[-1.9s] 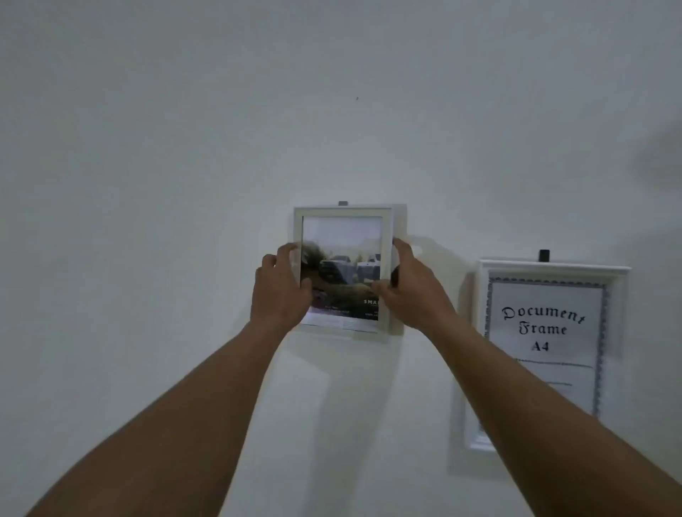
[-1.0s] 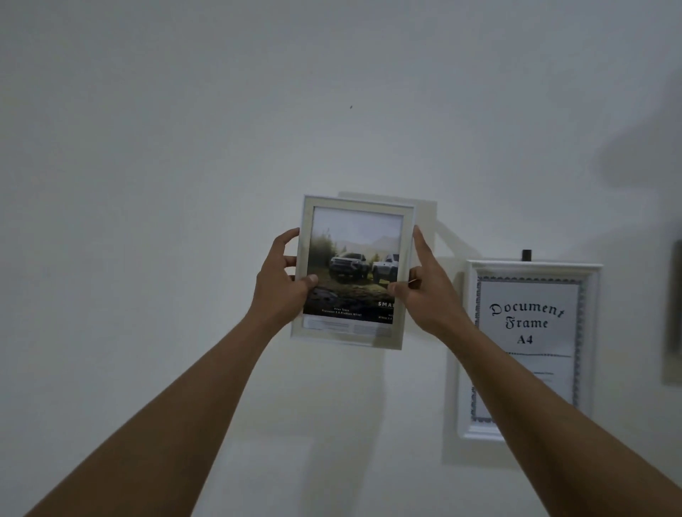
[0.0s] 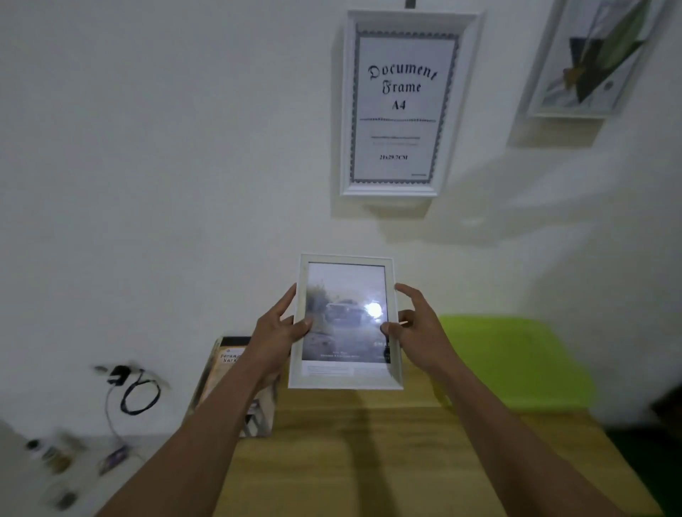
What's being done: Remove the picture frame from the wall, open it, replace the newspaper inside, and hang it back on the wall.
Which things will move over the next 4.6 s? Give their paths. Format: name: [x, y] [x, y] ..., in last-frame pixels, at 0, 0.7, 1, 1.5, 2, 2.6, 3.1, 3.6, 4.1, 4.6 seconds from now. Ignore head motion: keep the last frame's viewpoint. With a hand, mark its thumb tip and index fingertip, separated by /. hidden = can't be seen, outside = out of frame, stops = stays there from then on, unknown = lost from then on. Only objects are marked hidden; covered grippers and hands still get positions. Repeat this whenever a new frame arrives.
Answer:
small white picture frame: [345, 321] [351, 383] [357, 390] [357, 383] [358, 413] [353, 419] stops
brown frame backing board: hidden hidden hidden [352, 382] [357, 413] [353, 420] stops
truck picture sheet: [345, 319] [353, 382] [359, 390] hidden hidden hidden hidden hidden hidden hidden
left hand: [310, 324]/[299, 287] [334, 395]/[325, 347] [349, 406]/[343, 358] [364, 410]/[358, 373] [330, 418]/[311, 388] [329, 431]/[314, 395] [330, 432]/[321, 396] [333, 470]/[321, 402] stops
right hand: [382, 324]/[391, 286] [355, 378]/[362, 363] [354, 362]/[360, 347] [364, 362]/[362, 325] [390, 395]/[390, 356] [368, 416]/[386, 383] [375, 427]/[383, 402] [387, 424]/[391, 407] [386, 421]/[391, 416] [388, 418]/[392, 415]

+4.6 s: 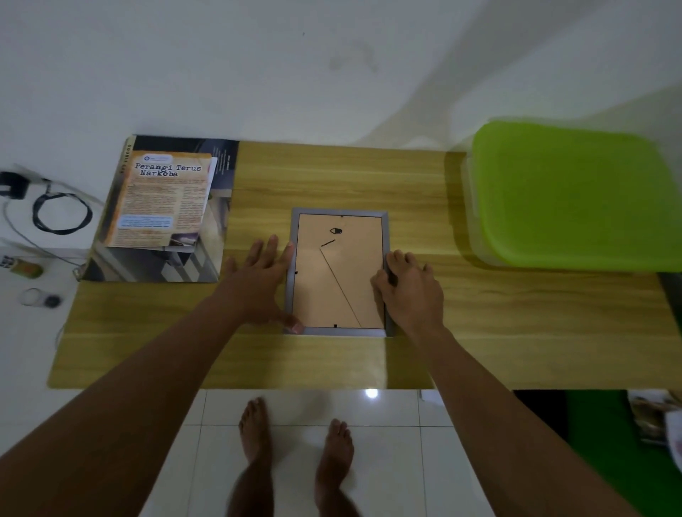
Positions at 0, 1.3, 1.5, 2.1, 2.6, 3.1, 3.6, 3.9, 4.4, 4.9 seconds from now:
right hand: [386, 269]/[391, 263] [338, 335]/[335, 322] [338, 334]/[337, 326] [330, 316]/[332, 288] [303, 269]/[307, 250] [295, 262]/[307, 235] [289, 265]/[311, 241] [290, 267]/[308, 242] [347, 213]/[345, 212] [340, 210]/[342, 207]

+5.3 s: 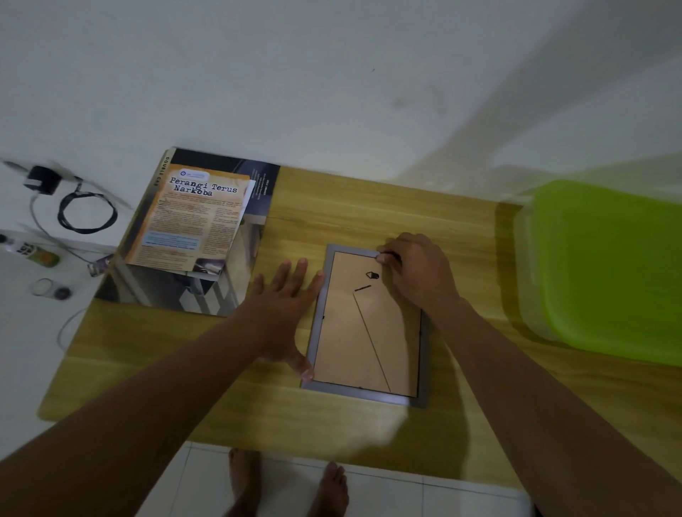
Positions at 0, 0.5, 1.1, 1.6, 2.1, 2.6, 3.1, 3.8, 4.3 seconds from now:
right hand: [382, 252]/[381, 252] [390, 275]/[395, 253] [367, 316]/[393, 293] [366, 324]/[393, 306] [376, 296]/[394, 291] [387, 252]/[386, 251] [383, 253]/[385, 250] [386, 249]/[386, 251] [369, 326]/[395, 301]

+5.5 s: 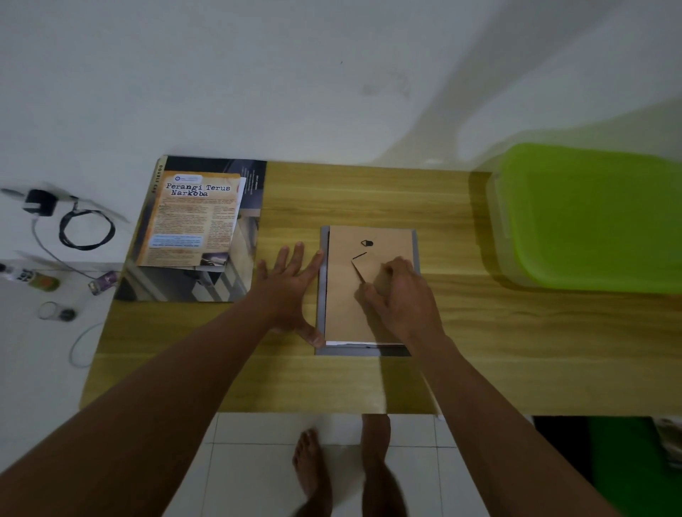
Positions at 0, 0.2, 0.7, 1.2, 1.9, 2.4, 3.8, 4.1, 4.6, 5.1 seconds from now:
small white picture frame: [370, 292] [369, 292] [369, 291] [368, 292] [369, 290] [364, 286] [360, 283] stops
brown frame backing board: [370, 285] [369, 284] [369, 287] [369, 287] [398, 261] [434, 228] [445, 223] stops
left hand: [323, 345]/[320, 249] [322, 344]/[319, 249] [321, 345]/[319, 249] [321, 342]/[317, 248] [321, 343]/[316, 248] [320, 335]/[308, 245] [312, 332]/[312, 244] [332, 321]/[315, 245] [313, 331]/[311, 244] [332, 274]/[315, 241]
right hand: [368, 282]/[385, 269] [366, 279]/[384, 267] [364, 282]/[384, 268] [365, 283]/[382, 278] [395, 255]/[416, 246] [433, 216]/[452, 214] [364, 312]/[379, 250] [360, 315]/[378, 248] [361, 319]/[375, 242] [361, 306]/[377, 241]

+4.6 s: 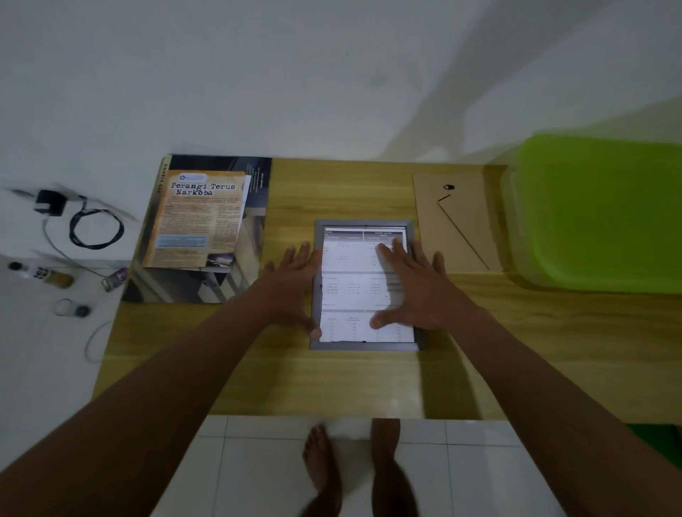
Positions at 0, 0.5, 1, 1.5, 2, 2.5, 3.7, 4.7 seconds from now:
truck picture sheet: [367, 284] [364, 283] [369, 273] [382, 267] [429, 298] [504, 360] [507, 346] [536, 346]
left hand: [320, 333]/[318, 244] [339, 275]/[321, 240] [339, 246]/[329, 242] [344, 249]/[338, 231] [399, 299]/[386, 249] [486, 356]/[506, 329] [493, 345]/[478, 305] [180, 239]/[157, 207]
right hand: [369, 321]/[383, 241] [370, 308]/[386, 241] [362, 270]/[375, 239] [404, 267]/[386, 233] [495, 311]/[502, 261] [567, 392]/[573, 350] [560, 357]/[557, 317] [212, 241]/[224, 211]

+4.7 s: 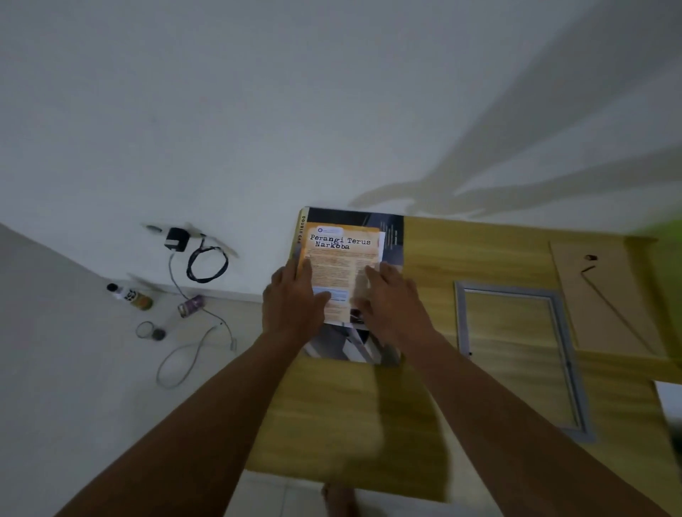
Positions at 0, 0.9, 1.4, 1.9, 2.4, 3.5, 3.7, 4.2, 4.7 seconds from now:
orange newspaper page: [339, 275] [346, 273] [340, 256] [356, 260] [438, 272] [515, 368] [513, 367] [513, 358] [514, 353]
left hand: [328, 294]/[307, 261] [337, 292]/[317, 254] [327, 261]/[329, 253] [333, 258]/[338, 245] [427, 270]/[448, 255] [489, 352]/[476, 315] [496, 374]/[477, 319] [504, 382]/[482, 322] [510, 391]/[487, 323]
right hand: [359, 298]/[368, 268] [346, 296]/[365, 265] [355, 282]/[363, 256] [395, 267]/[406, 237] [457, 261]/[448, 253] [545, 366]/[570, 325] [540, 381]/[543, 338] [547, 389]/[538, 337] [549, 395]/[541, 342]

